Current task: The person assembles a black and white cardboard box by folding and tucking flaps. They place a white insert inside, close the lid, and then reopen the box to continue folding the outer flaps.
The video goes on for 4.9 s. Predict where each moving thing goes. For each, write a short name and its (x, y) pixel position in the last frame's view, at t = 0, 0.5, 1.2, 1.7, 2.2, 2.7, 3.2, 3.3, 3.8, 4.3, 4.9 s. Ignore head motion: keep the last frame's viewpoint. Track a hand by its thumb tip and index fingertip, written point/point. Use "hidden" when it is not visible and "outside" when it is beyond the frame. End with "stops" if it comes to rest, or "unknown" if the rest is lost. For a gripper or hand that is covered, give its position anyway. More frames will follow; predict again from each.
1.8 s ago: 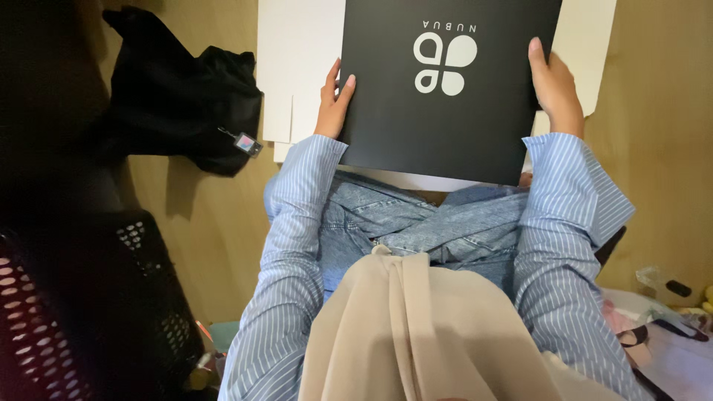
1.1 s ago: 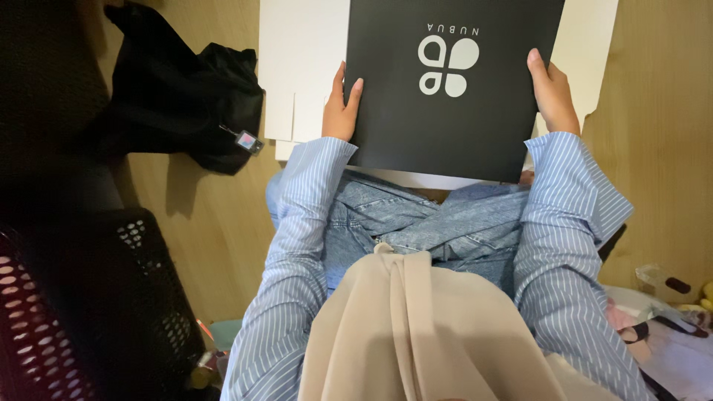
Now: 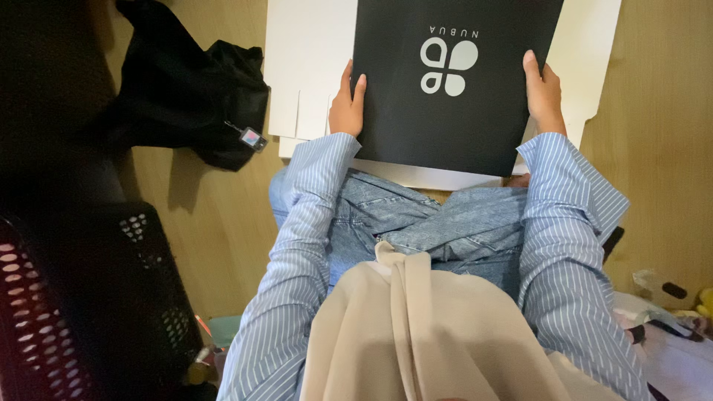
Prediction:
black NUBUA box: (449, 71) (437, 52) (459, 52) (451, 71) (438, 19) (433, 23) (429, 24) (432, 25) (431, 29) stops
left hand: (361, 79)/(347, 65) (357, 4)/outside (471, 83)/(482, 54) (438, 209)/(425, 184) (363, 121)/(349, 121) (348, 108)/(350, 137) (345, 109)/(350, 126) (346, 110)/(350, 126) (348, 112)/(349, 128) (351, 112)/(351, 130) (352, 114)/(345, 118)
right hand: (528, 55)/(533, 63) (494, 101)/(475, 99) (364, 143)/(358, 142) (583, 22)/(599, 31) (537, 73)/(534, 90) (518, 82)/(517, 102) (515, 88)/(515, 108) (515, 90)/(520, 110) (517, 95)/(512, 111) (513, 93)/(512, 111) (503, 99)/(507, 116)

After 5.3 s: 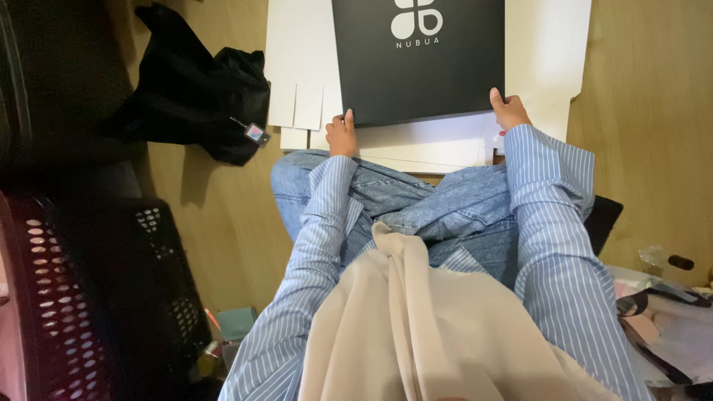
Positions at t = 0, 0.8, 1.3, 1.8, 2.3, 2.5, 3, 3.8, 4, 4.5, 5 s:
black NUBUA box: (418, 31) (420, 27) (424, 18) (420, 82) (435, 91) (443, 152) (417, 231) (414, 220) (414, 167) (401, 115) (394, 99)
left hand: (350, 110)/(342, 115) (349, 84)/(348, 106) (343, 91)/(343, 97) (316, 125)/(313, 98) (287, 128)/(285, 83) (268, 169)/(262, 109) (201, 318)/(161, 184) (193, 292)/(188, 176) (249, 189)/(247, 153) (309, 153)/(295, 133) (317, 148)/(305, 134)
right hand: (492, 90)/(500, 107) (506, 63)/(512, 72) (521, 69)/(521, 72) (540, 104)/(548, 93) (569, 151)/(562, 114) (572, 177)/(570, 134) (611, 238)/(616, 172) (648, 277)/(636, 176) (598, 212)/(587, 148) (508, 141)/(520, 120) (462, 159)/(498, 123)

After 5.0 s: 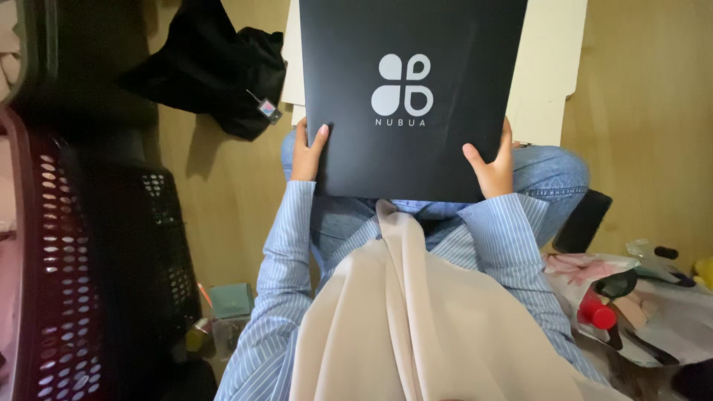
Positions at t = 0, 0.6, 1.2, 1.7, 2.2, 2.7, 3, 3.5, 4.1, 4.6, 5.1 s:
black NUBUA box: (404, 85) (402, 83) (403, 80) (406, 84) (396, 77) (541, 32) (686, 38) (688, 51) (698, 48) (693, 51) (693, 51)
black and white cardboard box blank: (544, 56) (544, 56) (544, 56) (544, 56) (544, 56) (544, 56) (544, 56) (544, 56) (544, 56) (544, 56) outside
left hand: (326, 127)/(314, 116) (325, 126)/(312, 113) (325, 125)/(313, 110) (326, 126)/(315, 113) (314, 123)/(310, 112) (330, 132)/(332, 131) (330, 127)/(331, 125) (328, 121)/(329, 118) (325, 120)/(327, 118) (323, 124)/(324, 123) (293, 24)/(273, 7)
right hand: (465, 147)/(501, 115) (392, 144)/(389, 104) (374, 126)/(359, 86) (449, 116)/(476, 74) (481, 129)/(474, 116) (615, 69)/(597, 69) (668, 84)/(704, 94) (649, 104)/(691, 84) (622, 115)/(679, 64) (567, 56)/(612, 38) (548, 30)/(578, 22)

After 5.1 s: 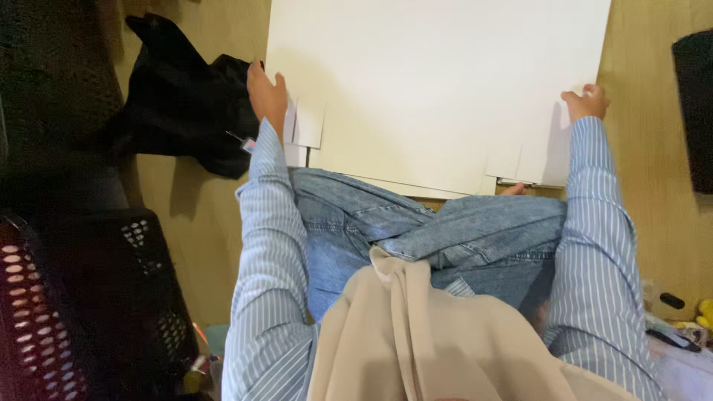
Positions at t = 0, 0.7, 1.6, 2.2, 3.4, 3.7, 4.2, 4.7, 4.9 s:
black and white cardboard box blank: (435, 67) (440, 52) (437, 37) outside outside outside (421, 11) (442, 11) (420, 20)
left hand: (277, 73)/(255, 57) (285, 46)/(268, 24) (404, 88)/(401, 56) (392, 93)/(391, 60) outside (372, 11)/outside (347, 56)/(330, 40) (334, 50)/(329, 47) (361, 83)/(350, 77)
right hand: (553, 80)/(585, 70) (596, 65)/(613, 59) (451, 93)/(467, 59) outside (460, 108)/(480, 75) (460, 103)/(479, 71) (473, 88)/(492, 65) (537, 39)/(550, 9) (524, 79)/(540, 47)

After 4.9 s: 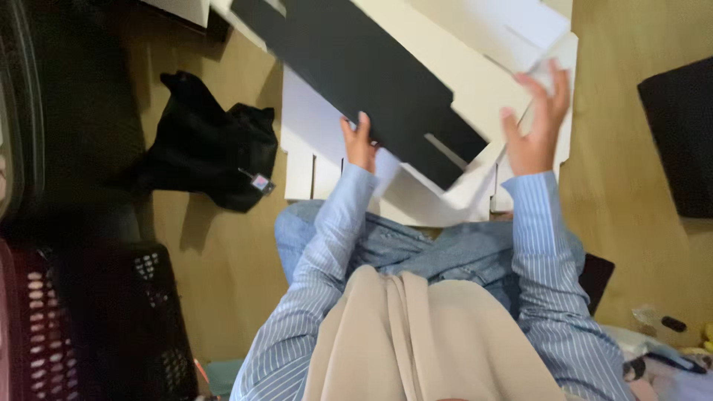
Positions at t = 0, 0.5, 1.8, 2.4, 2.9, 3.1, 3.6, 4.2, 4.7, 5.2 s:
black and white cardboard box blank: (412, 61) (419, 132) (422, 149) (422, 148) (420, 148) (420, 147) (405, 151) (401, 189) (413, 211) (417, 210)
left hand: (362, 115)/(352, 111) (432, 199)/(427, 190) (393, 223)/(425, 168) (389, 206)/(427, 155) (390, 205)/(421, 156) (391, 202)/(411, 159) (362, 186)/(380, 174) (327, 245)/(346, 229) (331, 281)/(350, 263) (372, 290)/(381, 267)
right hand: (505, 112)/(516, 85) (437, 229)/(421, 155) (440, 226)/(425, 163) (445, 209)/(428, 154) (443, 209)/(423, 158) (443, 205)/(419, 164) (438, 199)/(434, 183) (480, 246)/(462, 231) (459, 289)/(436, 273) (428, 298)/(416, 277)

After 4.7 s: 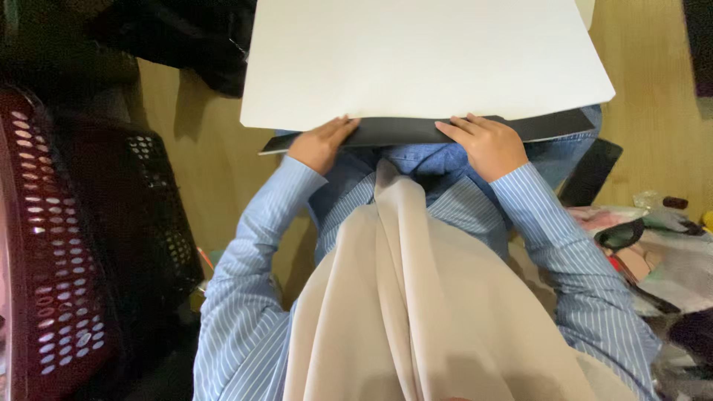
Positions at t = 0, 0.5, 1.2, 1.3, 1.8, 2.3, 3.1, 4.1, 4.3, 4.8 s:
black and white cardboard box blank: (421, 50) (425, 54) (429, 55) (429, 56) (429, 58) (430, 60) (424, 61) (419, 60) (421, 59) (435, 66)
left hand: (335, 140)/(354, 119) (376, 152)/(386, 126) (408, 152)/(406, 106) (410, 151)/(405, 111) (404, 157)/(405, 124) (403, 162)/(402, 141) (396, 162)/(398, 136) (392, 164)/(392, 137) (393, 168)/(394, 141) (391, 166)/(389, 138)
right hand: (464, 136)/(441, 120) (432, 152)/(421, 130) (414, 118)/(419, 113) (413, 117)/(422, 115) (413, 156)/(420, 125) (432, 152)/(421, 138) (465, 154)/(457, 120) (499, 148)/(488, 137) (498, 148)/(487, 135) (445, 148)/(436, 148)

